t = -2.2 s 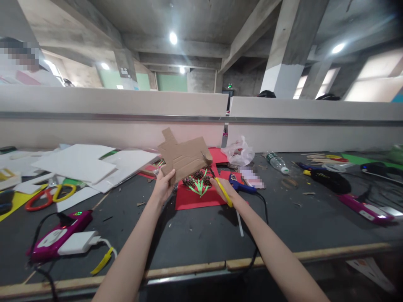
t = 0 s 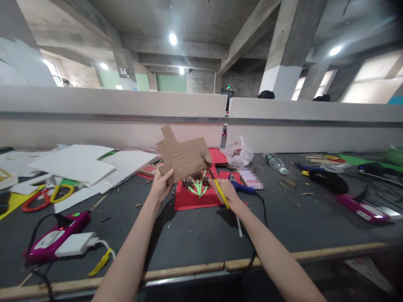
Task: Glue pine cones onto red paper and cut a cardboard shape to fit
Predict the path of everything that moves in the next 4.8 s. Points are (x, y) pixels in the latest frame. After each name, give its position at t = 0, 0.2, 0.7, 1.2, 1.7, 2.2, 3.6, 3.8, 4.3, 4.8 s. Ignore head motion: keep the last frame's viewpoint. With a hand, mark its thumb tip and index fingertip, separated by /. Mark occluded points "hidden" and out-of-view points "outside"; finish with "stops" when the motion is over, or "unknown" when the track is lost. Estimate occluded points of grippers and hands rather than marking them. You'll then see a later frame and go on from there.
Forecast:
brown cardboard piece: (183, 156) (183, 156) (184, 157) (185, 158) (186, 158) (187, 158) (191, 162) (197, 171) (197, 165) (194, 167)
yellow-handled scissors: (215, 180) (215, 180) (215, 180) (214, 180) (216, 180) (216, 179) (222, 175) (236, 171) (233, 174) (224, 176)
left hand: (174, 170)/(168, 164) (174, 170)/(168, 165) (175, 171)/(169, 165) (175, 171)/(169, 165) (176, 172)/(170, 165) (176, 172)/(170, 166) (177, 172)/(172, 165) (185, 177)/(181, 169) (197, 182)/(199, 179) (192, 180)/(195, 179)
right hand: (209, 179)/(214, 189) (209, 179)/(214, 189) (209, 180)/(214, 189) (208, 180)/(213, 189) (209, 179)/(213, 189) (209, 179)/(214, 190) (216, 173)/(216, 185) (219, 172)/(225, 176) (215, 175)/(221, 177) (213, 177)/(218, 180)

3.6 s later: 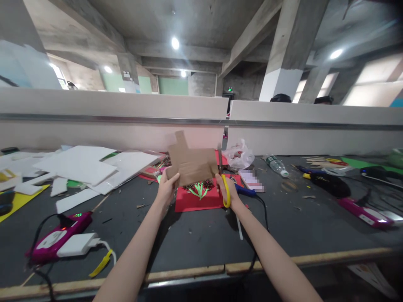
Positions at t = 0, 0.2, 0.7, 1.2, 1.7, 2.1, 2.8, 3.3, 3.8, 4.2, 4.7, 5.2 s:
brown cardboard piece: (192, 164) (199, 173) (198, 166) (195, 169) (195, 166) (191, 162) (201, 165) (199, 166) (200, 165) (199, 166) (199, 168) (196, 166)
yellow-handled scissors: (224, 177) (237, 173) (234, 176) (225, 178) stops
left hand: (179, 173)/(173, 167) (186, 179)/(182, 171) (198, 184)/(200, 181) (194, 182)/(196, 181) (196, 183)/(200, 181) (192, 177)/(194, 175) (189, 177)/(190, 175) (197, 184)/(193, 175) (197, 184)/(190, 176) (197, 185)/(191, 176) (196, 188)/(192, 176) (196, 189)/(193, 179)
right hand: (217, 175)/(217, 186) (220, 174)/(226, 178) (216, 177)/(223, 179) (214, 179)/(219, 182) (215, 180)/(220, 183) (216, 180)/(219, 184) (213, 182)/(218, 183) (211, 182)/(218, 183) (211, 183)/(218, 183) (210, 183)/(217, 183) stops

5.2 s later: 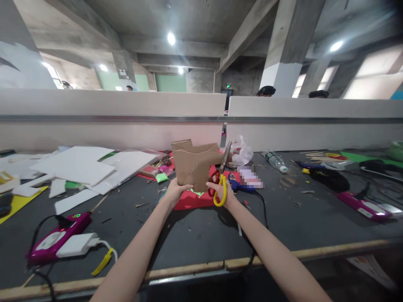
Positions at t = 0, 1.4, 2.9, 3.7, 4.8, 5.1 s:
brown cardboard piece: (194, 164) (198, 162) (173, 150) (178, 151) (185, 153) (185, 152)
yellow-handled scissors: (222, 175) hidden (205, 186) stops
left hand: (194, 187)/(191, 177) (189, 176)/(192, 171) (172, 168)/(172, 166) (176, 168)/(176, 166) (182, 170)/(183, 167) (181, 170)/(183, 167)
right hand: (207, 183)/(214, 181) (211, 178)/(218, 180) (199, 186)/(200, 201) (196, 193)/(203, 202) (198, 189)/(203, 199) (198, 189)/(201, 198)

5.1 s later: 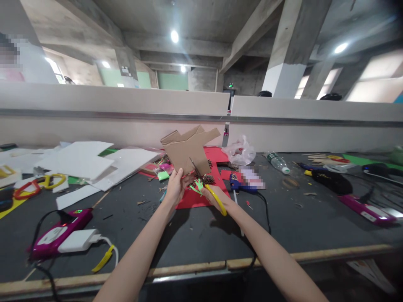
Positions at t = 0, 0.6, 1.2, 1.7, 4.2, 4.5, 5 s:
brown cardboard piece: (188, 150) (187, 150) (189, 150) (189, 151) (194, 145) (194, 150) (197, 147)
yellow-handled scissors: (207, 186) (206, 187) (206, 186) (207, 186) (210, 175) (209, 177) (212, 178)
left hand: (184, 169)/(185, 165) (183, 168)/(184, 166) (184, 168)/(186, 165) (184, 168)/(185, 165) (191, 160)/(189, 163) (193, 162)/(189, 166) (194, 162)/(190, 166)
right hand: (200, 188)/(203, 197) (199, 190)/(203, 197) (200, 188)/(202, 196) (199, 188)/(202, 198) (206, 171)/(206, 186) (204, 174)/(208, 189) (207, 176)/(210, 188)

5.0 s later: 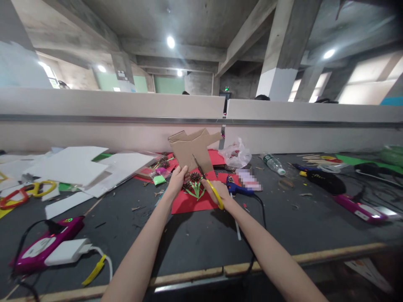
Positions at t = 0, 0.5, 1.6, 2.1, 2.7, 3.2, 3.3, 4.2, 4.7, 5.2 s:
brown cardboard piece: (192, 151) (193, 149) (194, 153) (193, 153) (185, 156) (191, 159) (190, 158) (190, 158) (190, 157) (188, 160)
left hand: (189, 166)/(186, 170) (190, 165)/(187, 168) (192, 167)/(186, 172) (191, 168)/(186, 172) (181, 166)/(184, 170) (186, 166)/(186, 171) (186, 166)/(187, 171) (187, 168)/(188, 171) (186, 167)/(187, 170) (178, 166)/(180, 163)
right hand: (203, 180)/(207, 192) (203, 180)/(206, 192) (203, 180)/(205, 194) (201, 181)/(204, 194) (197, 184)/(202, 197) (199, 181)/(200, 198) (199, 181)/(201, 198) (198, 183)/(203, 198) (199, 183)/(204, 198) (197, 187)/(202, 198)

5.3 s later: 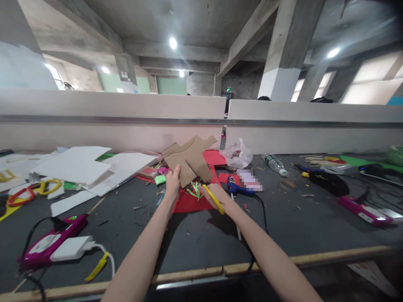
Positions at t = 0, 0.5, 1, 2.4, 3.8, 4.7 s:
brown cardboard piece: (189, 159) (189, 159) (191, 157) (188, 161) (190, 162) (181, 161)
left hand: (180, 166)/(182, 163) (181, 166)/(182, 162) (182, 166)/(184, 162) (173, 165)/(176, 161) (177, 165)/(178, 161) (166, 164)/(169, 164)

